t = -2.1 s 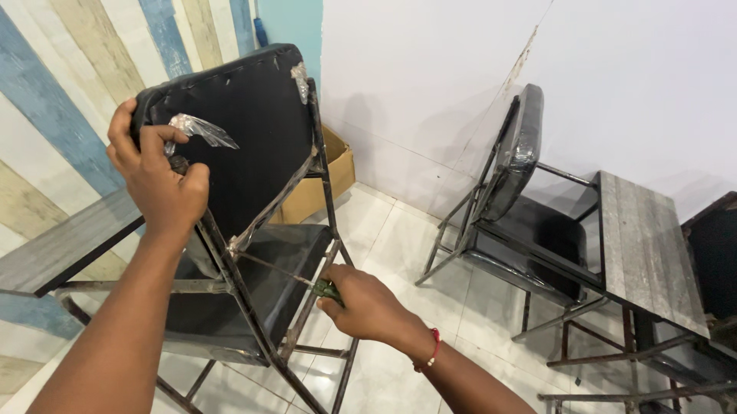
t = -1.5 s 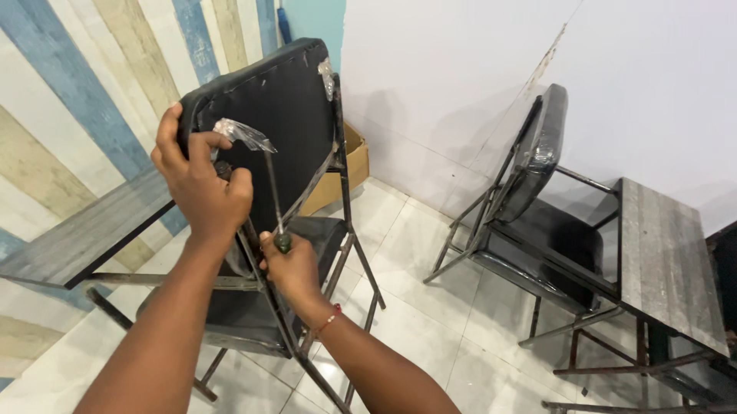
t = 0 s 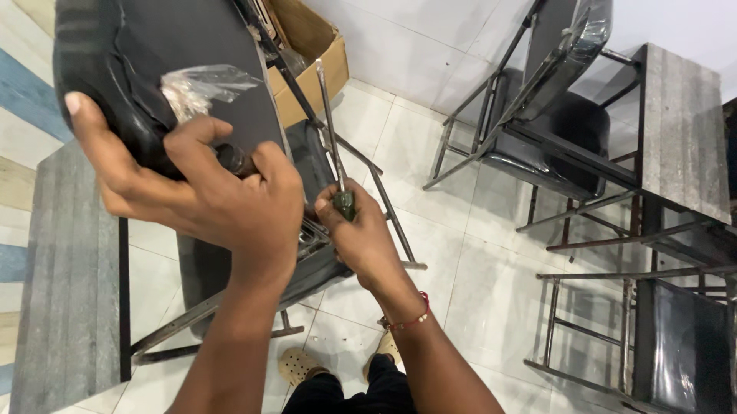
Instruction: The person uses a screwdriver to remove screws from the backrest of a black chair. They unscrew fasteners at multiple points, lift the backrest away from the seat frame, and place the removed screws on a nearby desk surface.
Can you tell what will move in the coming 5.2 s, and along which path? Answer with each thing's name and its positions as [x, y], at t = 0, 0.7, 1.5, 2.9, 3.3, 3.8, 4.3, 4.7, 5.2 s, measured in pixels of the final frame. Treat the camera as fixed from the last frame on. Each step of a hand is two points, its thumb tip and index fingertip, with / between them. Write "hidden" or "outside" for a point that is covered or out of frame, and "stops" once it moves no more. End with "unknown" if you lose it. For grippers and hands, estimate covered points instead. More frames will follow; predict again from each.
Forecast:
green-handled screwdriver: [337, 167] [348, 177] [353, 186] [348, 185] [351, 189] [392, 154] outside [259, 14] [344, 51]
black padded chair backrest: [184, 80] [206, 89] [208, 93] [219, 71] [218, 68] [231, 64] [249, 70] [286, 97] [353, 148]
small silver screw: hidden hidden hidden hidden [338, 228] [344, 203] [267, 51] [245, 77] [357, 120]
left hand: [224, 168]/[223, 146] [249, 173]/[251, 162] [255, 166]/[253, 157] [261, 164]/[253, 155] [258, 169]/[253, 159] [264, 168]/[256, 161] [289, 200]/[252, 172] [308, 225]/[244, 207] [355, 243]/[308, 230]
right hand: [317, 201]/[323, 208] [332, 217]/[337, 219] [333, 225]/[333, 221] [336, 223]/[339, 221] [339, 226]/[338, 216] [355, 189]/[355, 197] [289, 35]/[281, 36] [238, 60]/[262, 64] [327, 97]/[335, 103]

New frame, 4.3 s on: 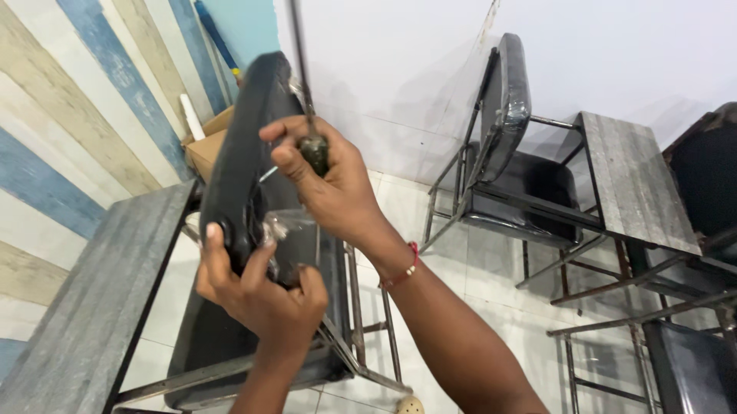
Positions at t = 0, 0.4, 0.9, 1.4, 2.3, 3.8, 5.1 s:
green-handled screwdriver: [310, 121] [261, 137] [321, 151] [331, 192] [432, 257] [572, 251] outside
black padded chair backrest: [256, 173] [284, 192] [325, 220] [330, 231] [400, 257] [514, 259] [535, 271]
small silver screw: [268, 174] [256, 189] [313, 203] [328, 242] [418, 303] [565, 293] outside
left hand: [289, 262]/[260, 243] [305, 281]/[256, 269] [346, 293]/[304, 283] [362, 323]/[332, 330] [461, 368]/[438, 380] [603, 369]/[557, 355] outside
right hand: [281, 155]/[277, 153] [248, 168]/[264, 167] [311, 184]/[319, 187] [323, 224]/[326, 222] [418, 286]/[418, 277] [566, 277]/[559, 280] outside

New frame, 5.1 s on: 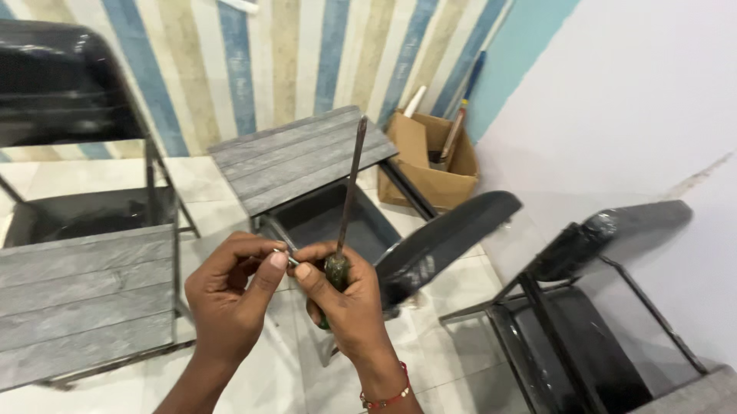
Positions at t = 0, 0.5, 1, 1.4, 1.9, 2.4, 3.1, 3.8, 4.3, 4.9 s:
green-handled screwdriver: [343, 230] [196, 277] [181, 271] [188, 274] [329, 375] [426, 319] [422, 318] [424, 310] [432, 310] [433, 307]
black padded chair backrest: [443, 247] [443, 247] [443, 247] [443, 247] [443, 247] [472, 237] [442, 247] [414, 259] [412, 255] [398, 242]
small silver screw: [289, 259] [172, 294] [166, 288] [171, 285] hidden hidden hidden hidden hidden hidden
left hand: [279, 256]/[280, 248] [107, 297]/[110, 293] [122, 331]/[122, 320] [123, 328]/[120, 317] [246, 312]/[241, 298] [437, 298]/[439, 241] [408, 281]/[422, 232] [392, 280]/[404, 266] [389, 267]/[409, 251] [375, 252]/[380, 232]
right hand: [302, 265]/[300, 260] [171, 300]/[176, 301] [173, 293]/[183, 295] [172, 295]/[184, 291] [322, 360]/[326, 358] [398, 307]/[412, 302] [397, 303]/[405, 298] [397, 304]/[405, 299] [402, 302]/[412, 297] [405, 301]/[412, 295]

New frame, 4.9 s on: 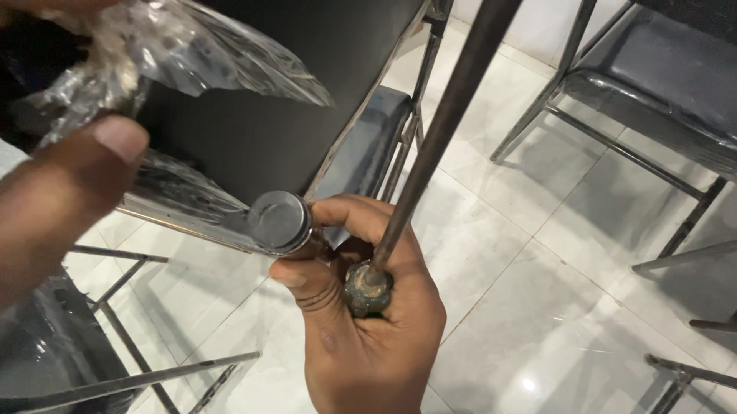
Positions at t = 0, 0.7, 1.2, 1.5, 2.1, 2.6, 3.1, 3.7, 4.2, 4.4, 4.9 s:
green-handled screwdriver: [403, 213] [354, 219] [329, 219] [319, 221] [286, 247] [230, 260] [434, 220] outside outside outside outside
black padded chair backrest: [242, 86] [238, 51] [275, 47] [275, 43] [300, 16] [286, 35] [330, 68] [377, 21] [358, 20] [347, 28] [325, 34]
left hand: [161, 151]/[147, 83] [100, 213]/[145, 62] [98, 263]/[167, 117] [72, 264]/[128, 101] unknown
right hand: [277, 256]/[315, 213] [255, 265]/[289, 233] [222, 276]/[261, 237] [204, 291]/[240, 251] [86, 396]/[185, 295] outside/[112, 357] [334, 125]/[339, 153] outside outside outside outside

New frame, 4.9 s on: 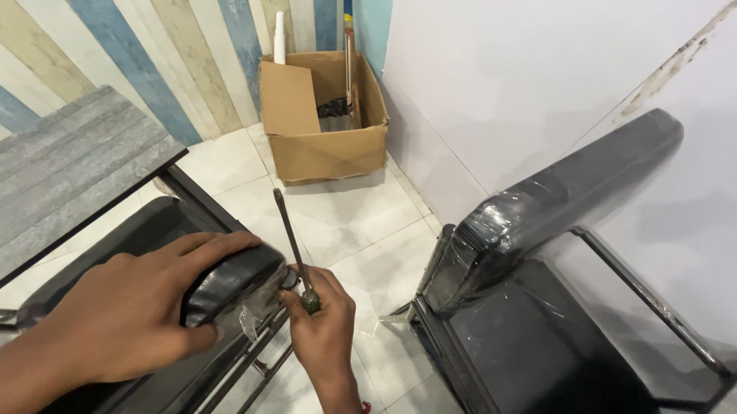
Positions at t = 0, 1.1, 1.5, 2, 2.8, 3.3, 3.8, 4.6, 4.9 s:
green-handled screwdriver: [301, 269] [169, 377] outside outside [160, 318] outside outside outside outside
black padded chair backrest: [184, 334] outside outside outside outside outside outside outside outside
left hand: [215, 340]/[247, 236] outside/[30, 397] outside outside outside/[146, 379] outside/[142, 413] outside outside/[123, 404] outside/[190, 340]
right hand: [276, 287]/[293, 264] [142, 403]/[169, 344] outside outside [154, 348]/[174, 337] outside outside outside outside

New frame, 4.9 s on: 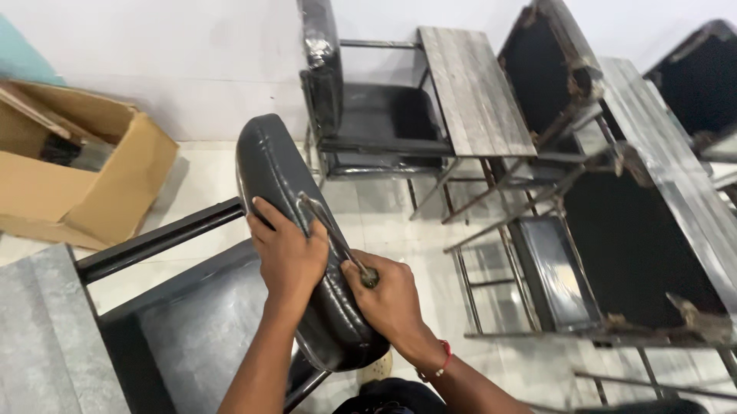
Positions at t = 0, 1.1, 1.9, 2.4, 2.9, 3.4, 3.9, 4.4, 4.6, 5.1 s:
green-handled screwdriver: [350, 255] [321, 163] [398, 191] [387, 202] [376, 199] [375, 215] [369, 222] [373, 225] [372, 225] [365, 227]
black padded chair backrest: [305, 241] [275, 164] [289, 157] [272, 157] [271, 177] [283, 192] [282, 219] [295, 232] stops
left hand: [317, 221]/[252, 200] [363, 248]/[294, 197] [366, 238]/[324, 196] [346, 245]/[301, 199] [342, 248]/[285, 224] [328, 241]/[276, 222] [318, 256]/[274, 246] [326, 261]/[285, 252] [326, 261]/[291, 251] [328, 259]/[286, 238]
right hand: [345, 263]/[345, 250] [311, 177]/[317, 179] [381, 203]/[378, 209] [369, 222]/[367, 208] [359, 220]/[358, 209] [357, 232]/[353, 224] [350, 238]/[346, 230] [352, 238]/[349, 229] [349, 239]/[350, 226] [352, 242]/[354, 225]

